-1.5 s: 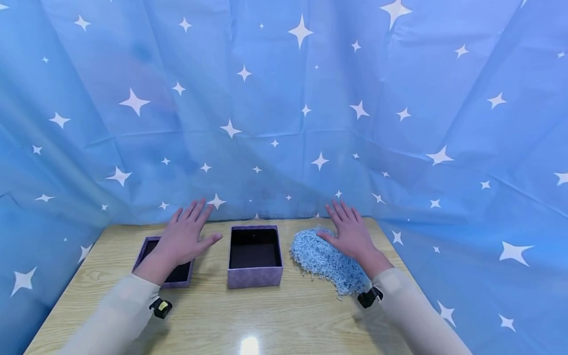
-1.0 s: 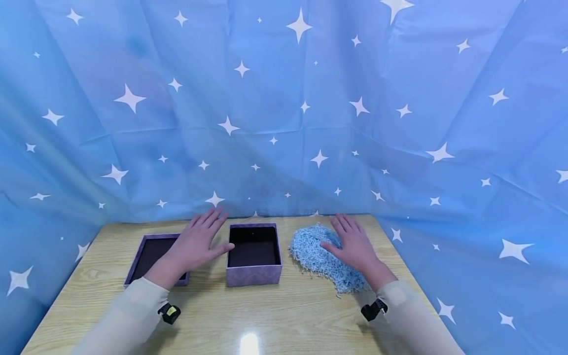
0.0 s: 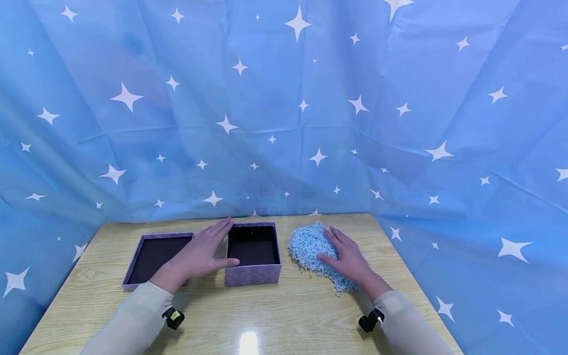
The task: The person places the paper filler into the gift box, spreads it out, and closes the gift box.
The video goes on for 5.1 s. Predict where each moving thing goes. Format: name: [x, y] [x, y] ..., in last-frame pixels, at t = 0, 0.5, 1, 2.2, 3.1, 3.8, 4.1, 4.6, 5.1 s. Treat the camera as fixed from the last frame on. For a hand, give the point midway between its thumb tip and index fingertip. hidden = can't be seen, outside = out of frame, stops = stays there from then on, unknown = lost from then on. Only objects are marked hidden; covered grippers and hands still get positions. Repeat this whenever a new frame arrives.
light blue shredded paper filler: [319, 252] [319, 253] [318, 252] [315, 233] [301, 225] [279, 231] [269, 232] [258, 240] [251, 242]
right hand: [329, 243] [327, 247] [328, 246] [329, 227] [317, 218] [291, 223] [280, 226] [265, 233] [248, 236]

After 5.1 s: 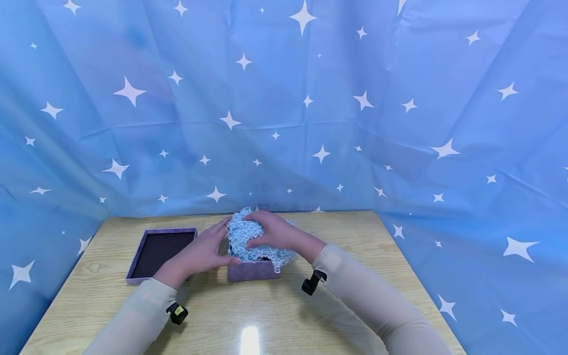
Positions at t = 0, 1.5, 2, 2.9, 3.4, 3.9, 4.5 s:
right hand: [250, 233] [246, 242] [257, 250] [247, 241] [253, 236] [304, 223] [323, 231]

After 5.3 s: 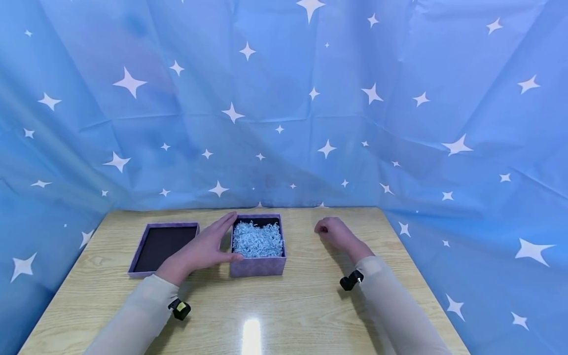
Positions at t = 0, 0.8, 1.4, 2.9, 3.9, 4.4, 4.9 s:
right hand: [324, 233] [306, 225] [280, 225] [254, 239] [248, 244] [261, 249] [259, 246]

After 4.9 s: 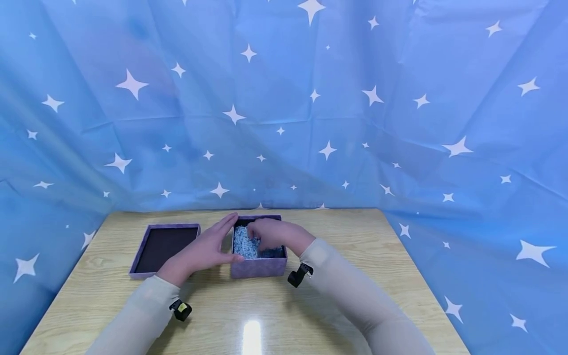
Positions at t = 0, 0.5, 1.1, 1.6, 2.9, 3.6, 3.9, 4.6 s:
right hand: [259, 246] [246, 254] [248, 249] [250, 252] [265, 247] [264, 254] [253, 249] [243, 242]

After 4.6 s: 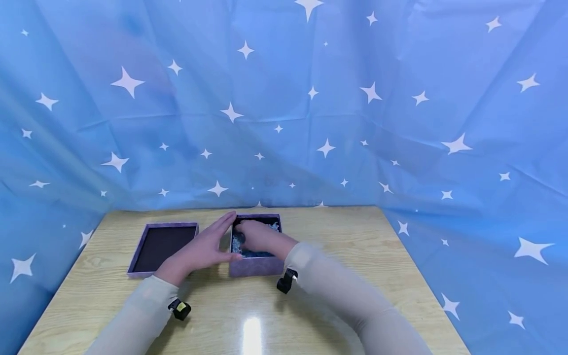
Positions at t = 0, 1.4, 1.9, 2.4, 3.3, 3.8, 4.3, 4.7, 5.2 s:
right hand: [242, 240] [259, 234] [262, 246] [246, 238] [257, 245] [260, 244] [261, 240] [251, 247] [251, 249]

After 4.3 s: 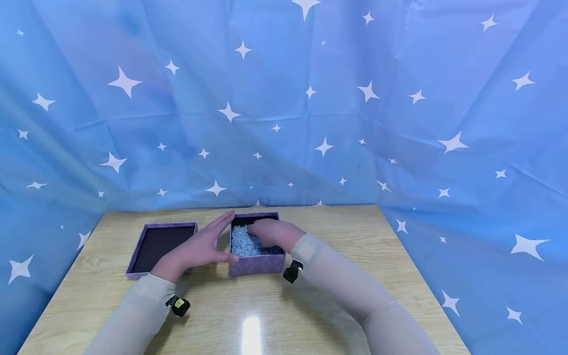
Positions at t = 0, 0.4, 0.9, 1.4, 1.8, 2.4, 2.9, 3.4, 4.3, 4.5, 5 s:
right hand: [260, 239] [250, 246] [249, 248] [250, 252] [245, 255] [252, 248] [252, 231] [215, 228] [187, 251] stops

